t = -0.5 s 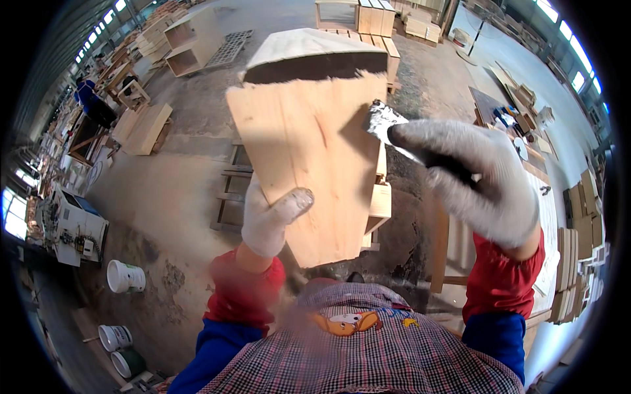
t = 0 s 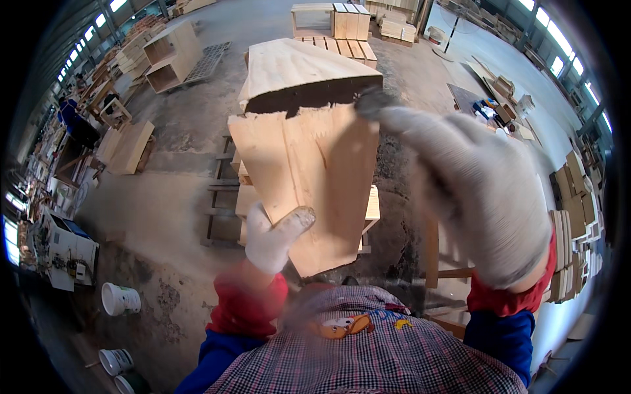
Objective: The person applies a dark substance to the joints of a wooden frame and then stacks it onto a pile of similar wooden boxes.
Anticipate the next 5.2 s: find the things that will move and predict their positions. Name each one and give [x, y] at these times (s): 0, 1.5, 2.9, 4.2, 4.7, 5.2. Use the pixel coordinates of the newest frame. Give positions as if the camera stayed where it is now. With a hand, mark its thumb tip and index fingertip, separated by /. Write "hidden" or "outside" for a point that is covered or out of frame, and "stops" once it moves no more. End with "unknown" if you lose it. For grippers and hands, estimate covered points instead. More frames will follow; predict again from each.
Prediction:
open wooden box frame: [308, 148] [215, 185] [248, 145] [430, 78] [391, 35] [346, 21]
putty knife with wooden handle: [380, 110] [399, 238] [412, 252] [486, 203] [469, 129] [430, 73]
left hand: [309, 219]/[310, 195] [280, 229]/[268, 199] [118, 155]/[130, 145] [404, 20]/[398, 21] outside outside
right hand: [444, 157]/[409, 119] [392, 228]/[390, 204] [410, 246]/[411, 226] [489, 194]/[488, 188] [470, 121]/[465, 121] [429, 68]/[425, 70]

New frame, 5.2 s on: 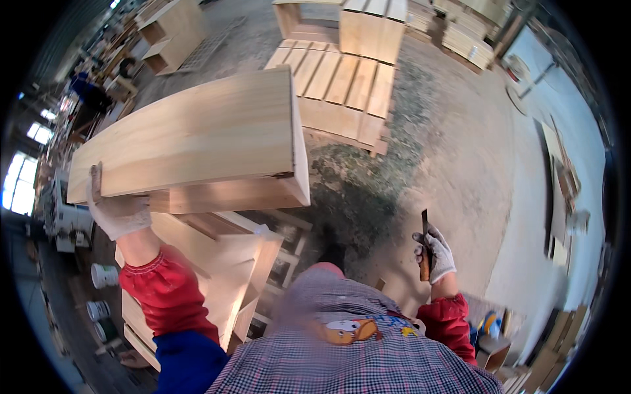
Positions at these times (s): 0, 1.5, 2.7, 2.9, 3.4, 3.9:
open wooden box frame: [197, 146] [294, 32] [307, 29] stops
putty knife with wooden handle: [425, 246] [388, 101] [369, 105] [372, 104] [390, 95] [359, 98]
left hand: [95, 175]/[105, 156] [274, 17]/[278, 21] [289, 15]/[293, 18] [287, 15]/[291, 18] [270, 68]/[275, 70] [296, 151]/[300, 151]
right hand: [429, 237]/[426, 226] [389, 94]/[394, 98] [372, 97]/[379, 103] [374, 96]/[381, 102] [387, 88]/[391, 92] [353, 94]/[349, 96]

